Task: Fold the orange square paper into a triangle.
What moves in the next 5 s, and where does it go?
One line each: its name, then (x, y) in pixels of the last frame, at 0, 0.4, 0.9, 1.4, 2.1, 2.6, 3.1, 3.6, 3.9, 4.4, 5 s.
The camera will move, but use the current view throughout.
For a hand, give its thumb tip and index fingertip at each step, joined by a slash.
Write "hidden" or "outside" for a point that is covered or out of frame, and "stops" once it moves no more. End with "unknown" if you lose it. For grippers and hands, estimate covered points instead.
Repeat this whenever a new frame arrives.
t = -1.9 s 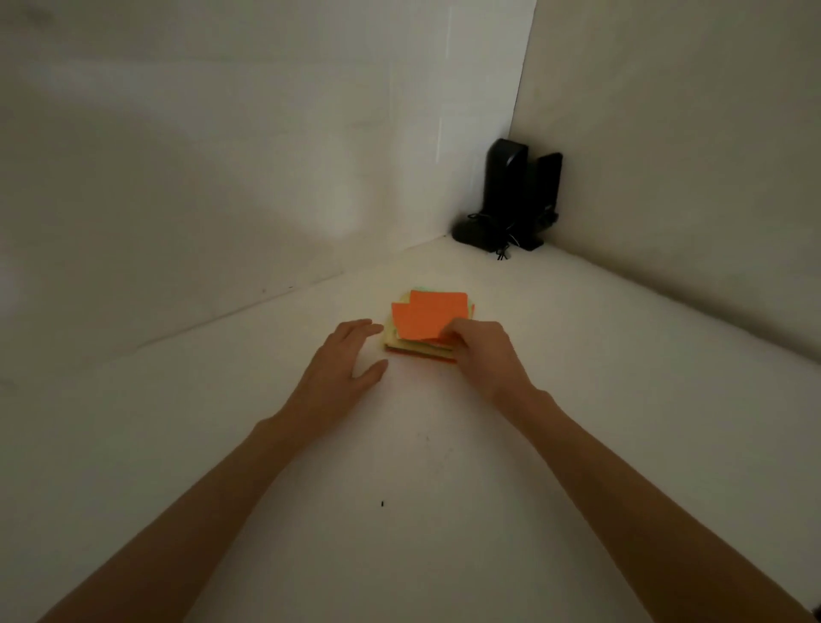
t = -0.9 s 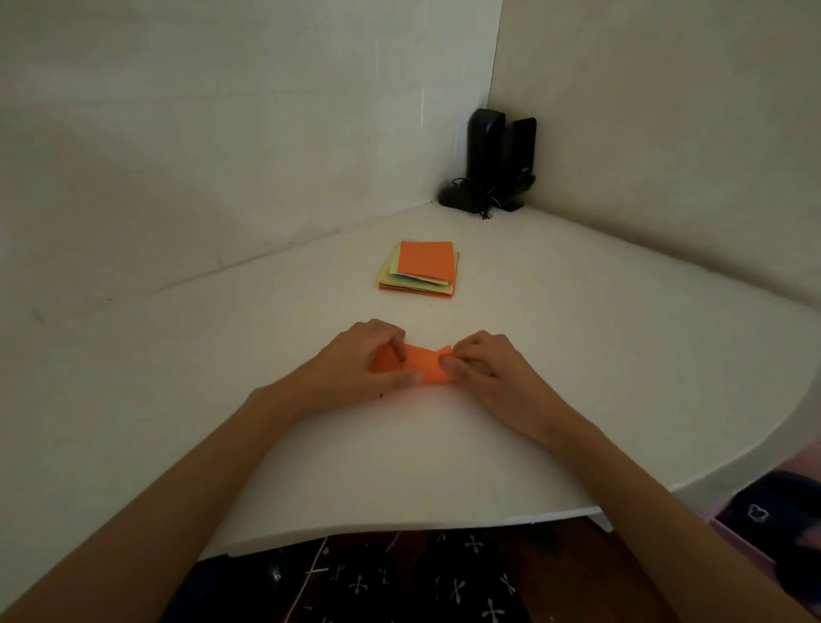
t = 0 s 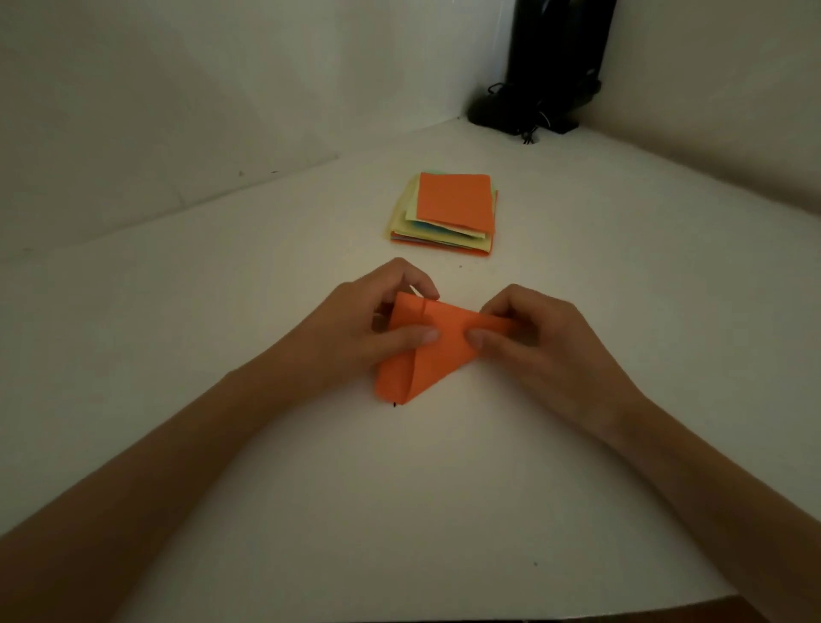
orange paper sheet: (431, 343) (427, 329) (429, 332) (424, 335) (406, 256) (439, 243) (476, 299) (445, 333) (444, 354) (438, 346) (434, 344)
left hand: (441, 331)/(438, 298) (426, 321)/(430, 289) (429, 313)/(436, 291) (428, 303)/(429, 295) (476, 303)/(477, 286) (417, 266)/(424, 264) (425, 277)/(432, 272) (420, 307)/(402, 262) (448, 364)/(426, 321) (436, 409)/(432, 305) (405, 381)/(402, 372)
right hand: (464, 329)/(474, 330) (472, 310)/(476, 318) (473, 313)/(478, 320) (481, 305)/(484, 325) (480, 287)/(467, 303) (472, 299)/(477, 322) (492, 281)/(489, 280) (473, 317)/(476, 297) (476, 352)/(439, 340) (491, 351)/(419, 346) (479, 321)/(418, 314)

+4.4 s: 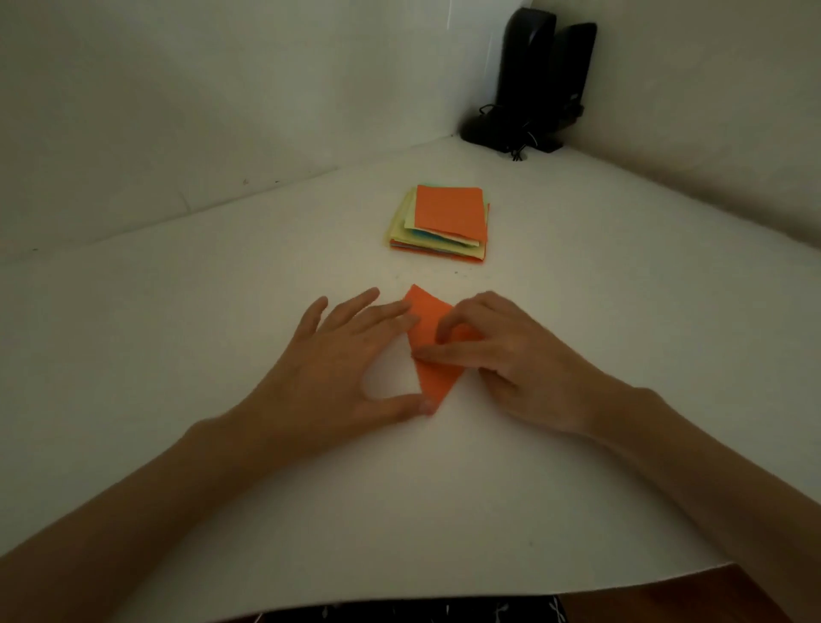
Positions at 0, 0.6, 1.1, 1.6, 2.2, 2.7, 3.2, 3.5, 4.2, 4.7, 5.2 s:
orange paper sheet: (439, 344) (435, 344) (439, 346) (438, 350) (434, 352) (436, 350) (451, 360) (451, 371) (459, 367) (462, 351) (438, 326)
left hand: (438, 401)/(432, 307) (408, 377)/(403, 370) (420, 375)/(409, 360) (418, 374)/(419, 327) (417, 377)/(408, 338) (422, 370)/(408, 342) (393, 319)/(396, 307) (384, 326)/(391, 333) (398, 330)/(390, 329) (405, 312)/(414, 314) (384, 292)/(393, 300)
right hand: (487, 350)/(418, 346) (475, 323)/(418, 317) (431, 300)/(427, 291) (443, 299)/(432, 306) (453, 309)/(418, 301) (460, 305)/(430, 303) (410, 319)/(414, 315) (426, 331)/(403, 334) (411, 341)/(413, 329) (411, 311)/(407, 318) (435, 295)/(429, 293)

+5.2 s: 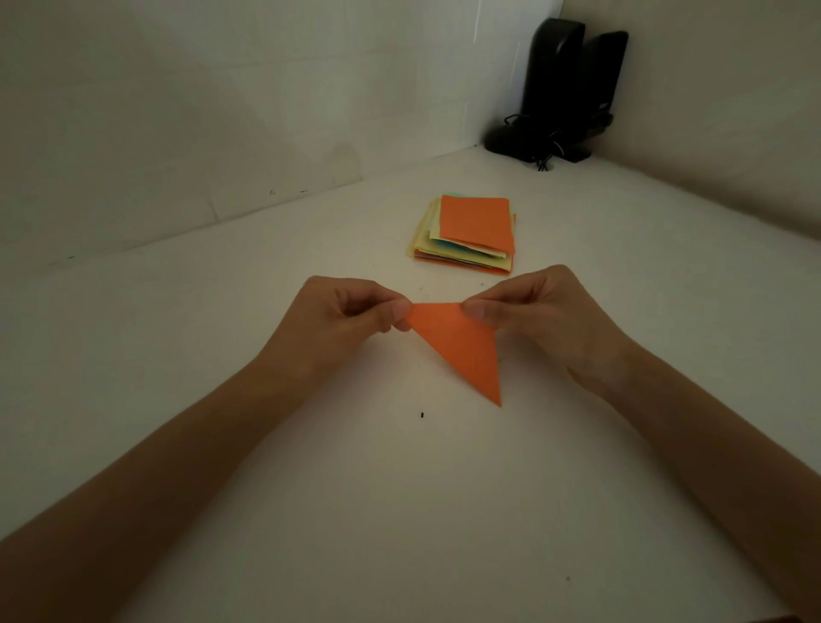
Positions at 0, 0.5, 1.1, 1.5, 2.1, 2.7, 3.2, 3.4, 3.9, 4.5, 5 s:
orange paper sheet: (466, 339) (459, 325) (461, 332) (465, 341) (454, 341) (439, 345) (455, 373) (440, 344) (442, 299) (451, 323) (447, 337)
left hand: (409, 302)/(419, 312) (399, 292)/(408, 305) (418, 323)/(427, 271) (429, 313)/(421, 317) (406, 302)/(418, 291) (391, 298)/(396, 299) (420, 322)/(424, 319) (399, 299)/(397, 295) (393, 290)/(403, 286) (413, 309)/(419, 295) (417, 326)/(421, 319)
right hand: (462, 307)/(456, 304) (454, 331)/(441, 281) (465, 278)/(464, 317) (467, 284)/(464, 322) (468, 285)/(460, 291) (500, 329)/(443, 308) (445, 322)/(442, 332) (472, 292)/(470, 304) (458, 281)/(458, 266) (461, 279)/(471, 277) (452, 298)/(453, 291)

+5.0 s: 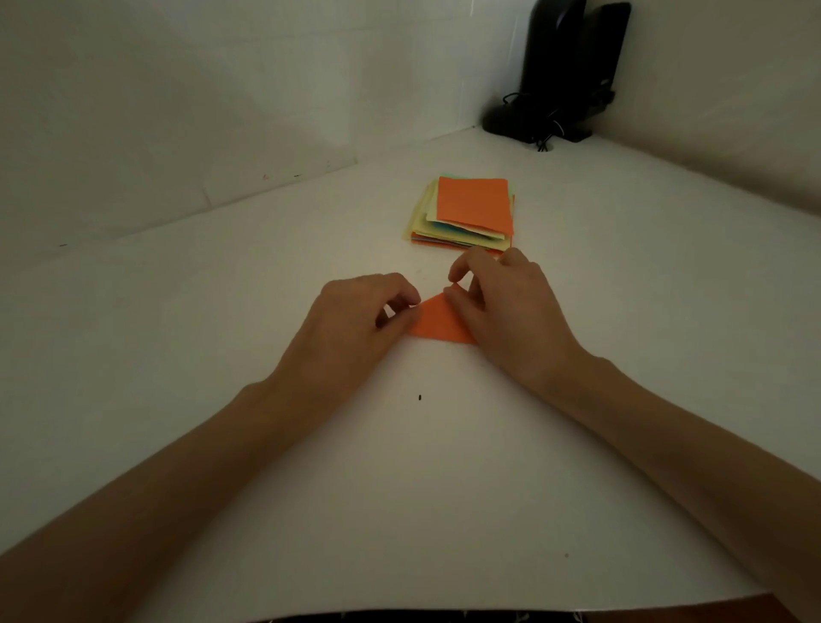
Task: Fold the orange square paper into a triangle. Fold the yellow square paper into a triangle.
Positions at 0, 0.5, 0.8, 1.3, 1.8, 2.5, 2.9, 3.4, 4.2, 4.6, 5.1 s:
orange paper sheet: (445, 320) (440, 314) (447, 317) (444, 314) (437, 317) (445, 316) (444, 308) (395, 235) (283, 214) stops
orange paper sheet: (473, 204) (473, 204) (473, 204) (473, 204) (473, 204) (473, 204) (473, 204) (473, 204) (458, 201) (414, 255) (434, 282)
left hand: (414, 309)/(418, 302) (389, 353)/(421, 337) (385, 354)/(416, 341) (387, 348)/(418, 336) (377, 380)/(407, 351) (377, 375)/(408, 349) (414, 309)/(401, 285) (357, 260)/(346, 258) (366, 203)/(360, 226) (395, 248)/(407, 235) (423, 267)/(432, 272)
right hand: (449, 281)/(450, 273) (500, 332)/(445, 326) (553, 344)/(495, 329) (504, 351)/(456, 337) (467, 331)/(422, 312) (522, 352)/(477, 333) (468, 308)/(482, 292) (472, 262)/(484, 242) (466, 214)/(472, 219) (437, 310)/(428, 303) (449, 277)/(480, 289)

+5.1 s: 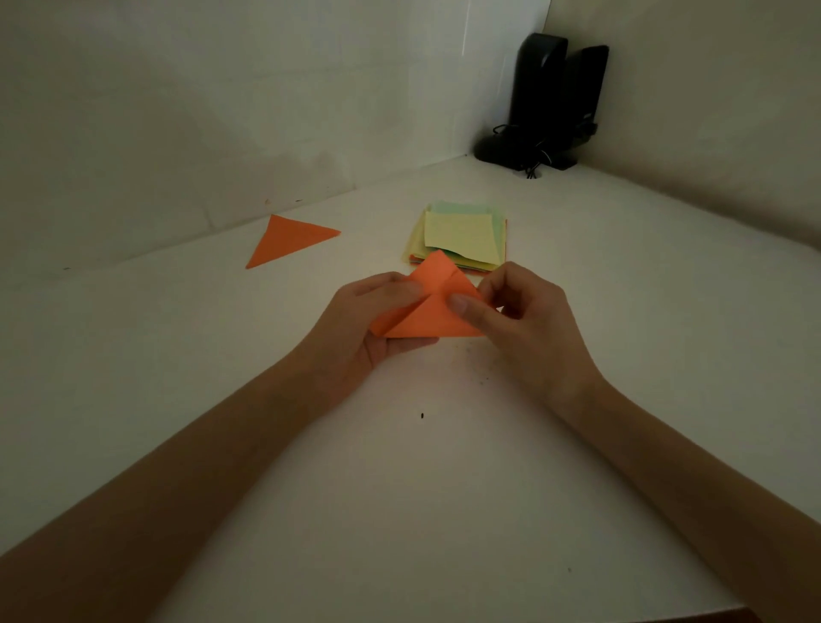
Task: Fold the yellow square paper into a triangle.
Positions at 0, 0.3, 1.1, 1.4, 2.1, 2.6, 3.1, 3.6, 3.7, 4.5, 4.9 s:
orange paper sheet: (434, 303) (439, 304) (430, 331) (432, 335) (419, 318) (408, 339) (419, 313) (419, 245) (412, 246) (434, 299) (431, 355)
left hand: (424, 290)/(433, 294) (438, 299)/(441, 291) (438, 305)/(443, 274) (438, 307)/(445, 291) (418, 288)/(421, 272) (406, 310)/(419, 300) (418, 353)/(418, 342) (405, 281)/(415, 310) (413, 263)/(423, 275) (422, 281)/(426, 278) (433, 298)/(441, 303)
right hand: (448, 299)/(478, 310) (450, 296)/(470, 282) (452, 308)/(456, 312) (453, 305)/(455, 311) (484, 279)/(468, 299) (458, 324)/(463, 331) (468, 318)/(473, 328) (474, 281)/(481, 299) (466, 281)/(471, 301) (469, 268)/(450, 271) (457, 300)/(458, 304)

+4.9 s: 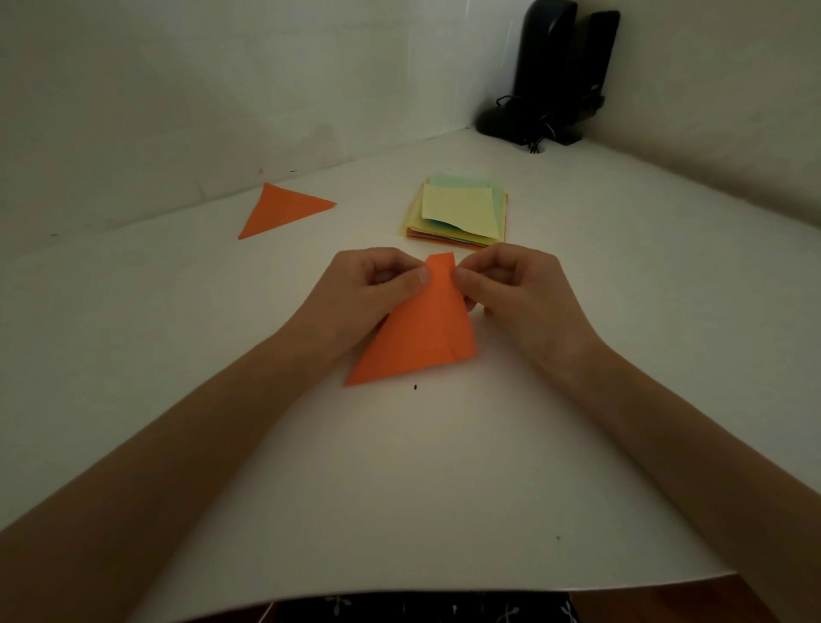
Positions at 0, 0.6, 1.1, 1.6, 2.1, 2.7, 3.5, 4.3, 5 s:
orange paper sheet: (426, 328) (423, 340) (415, 343) (422, 348) (428, 343) (454, 295) (460, 319) (452, 308) (434, 307)
left hand: (429, 270)/(437, 275) (432, 278)/(445, 277) (440, 282)/(448, 285) (450, 291)/(454, 304) (434, 276)/(439, 280) (405, 273)/(406, 262) (416, 288)/(400, 270) (399, 277)/(411, 282) (410, 254)/(407, 254)
right hand: (454, 272)/(455, 275) (451, 281)/(438, 272) (453, 267)/(450, 269) (447, 271)/(447, 282) (442, 281)/(445, 296) (457, 280)/(463, 269) (456, 276)/(448, 277) (459, 277)/(451, 276) (442, 292)/(437, 276)

